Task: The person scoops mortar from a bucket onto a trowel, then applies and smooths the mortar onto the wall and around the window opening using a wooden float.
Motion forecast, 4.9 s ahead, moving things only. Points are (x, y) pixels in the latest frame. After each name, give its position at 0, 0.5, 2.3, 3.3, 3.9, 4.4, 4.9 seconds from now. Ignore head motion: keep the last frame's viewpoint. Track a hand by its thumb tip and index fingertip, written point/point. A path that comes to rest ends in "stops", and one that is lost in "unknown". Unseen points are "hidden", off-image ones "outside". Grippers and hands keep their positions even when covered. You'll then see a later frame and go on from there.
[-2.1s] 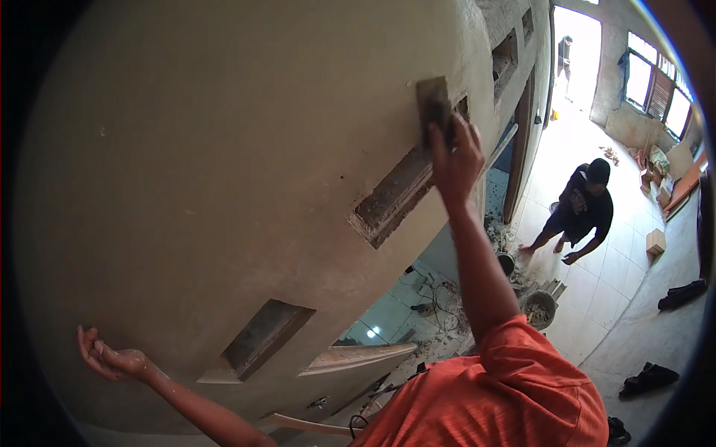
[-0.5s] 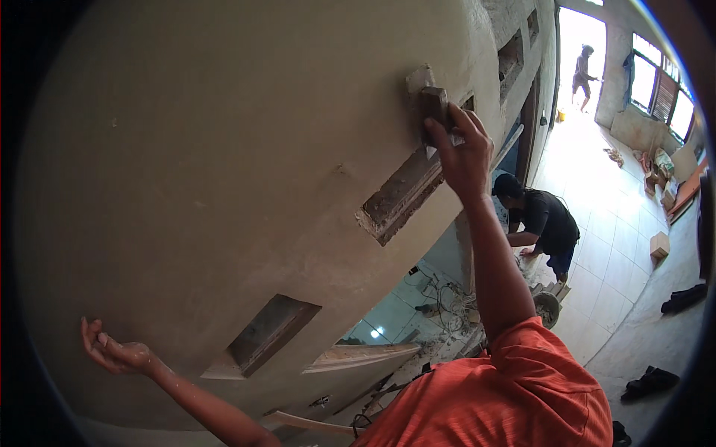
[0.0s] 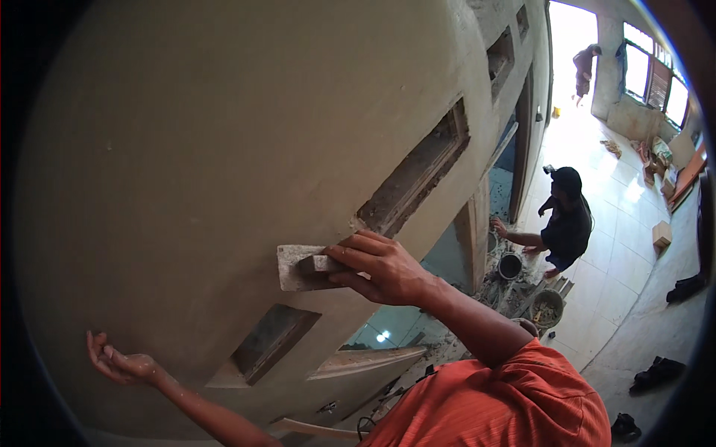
wooden plastering float: (312, 268) (388, 260) (433, 190) (487, 76) (480, 76) (468, 80) (383, 146)
right hand: (338, 278)/(331, 250) (384, 266)/(378, 253) (433, 197)/(444, 183) (485, 78)/(494, 81) (477, 86)/(488, 79) (464, 87)/(474, 87) (401, 172)/(409, 148)

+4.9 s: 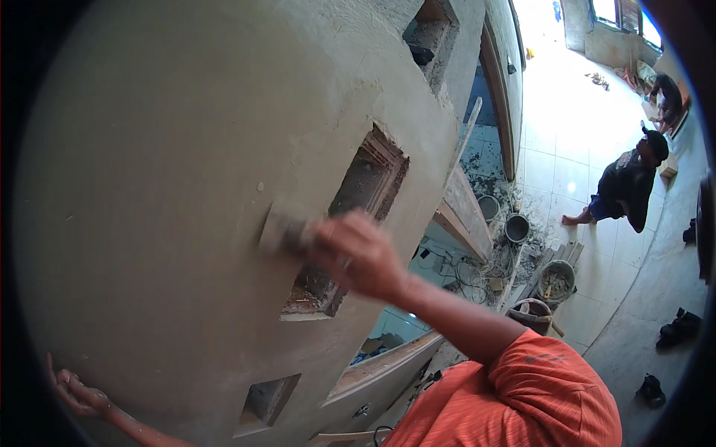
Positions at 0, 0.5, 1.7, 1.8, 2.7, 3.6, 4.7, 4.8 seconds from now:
wooden plastering float: (291, 235) (364, 127) (320, 174) (373, 110) (355, 134) (359, 189) (335, 254) (348, 232)
right hand: (322, 254)/(320, 227) (369, 148)/(381, 125) (343, 198)/(346, 175) (380, 135)/(392, 115) (362, 155)/(374, 134) (376, 190)/(365, 179) (344, 257)/(335, 232) (355, 237)/(349, 210)

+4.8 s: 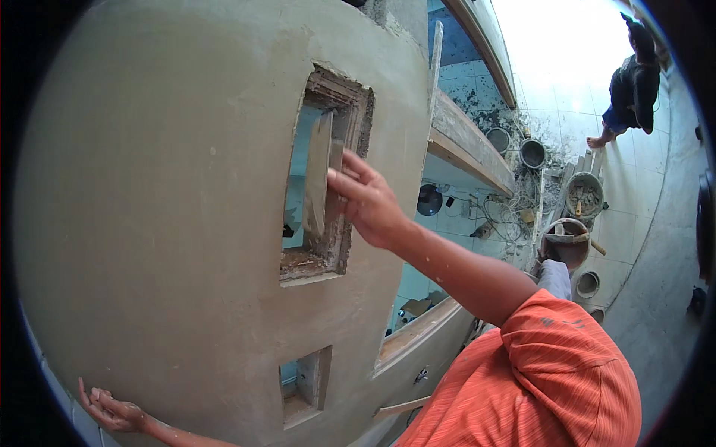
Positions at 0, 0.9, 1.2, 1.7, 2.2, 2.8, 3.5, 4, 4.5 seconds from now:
wooden plastering float: (323, 179) (309, 133) (303, 124) (321, 155) (299, 159) (323, 223) (297, 224) (364, 175) (321, 319)
right hand: (329, 179)/(321, 158) (321, 130)/(316, 108) (314, 115)/(311, 95) (329, 159)/(323, 131) (310, 152)/(302, 129) (332, 232)/(320, 217) (306, 231)/(295, 219) (374, 177)/(362, 161) (349, 323)/(335, 305)

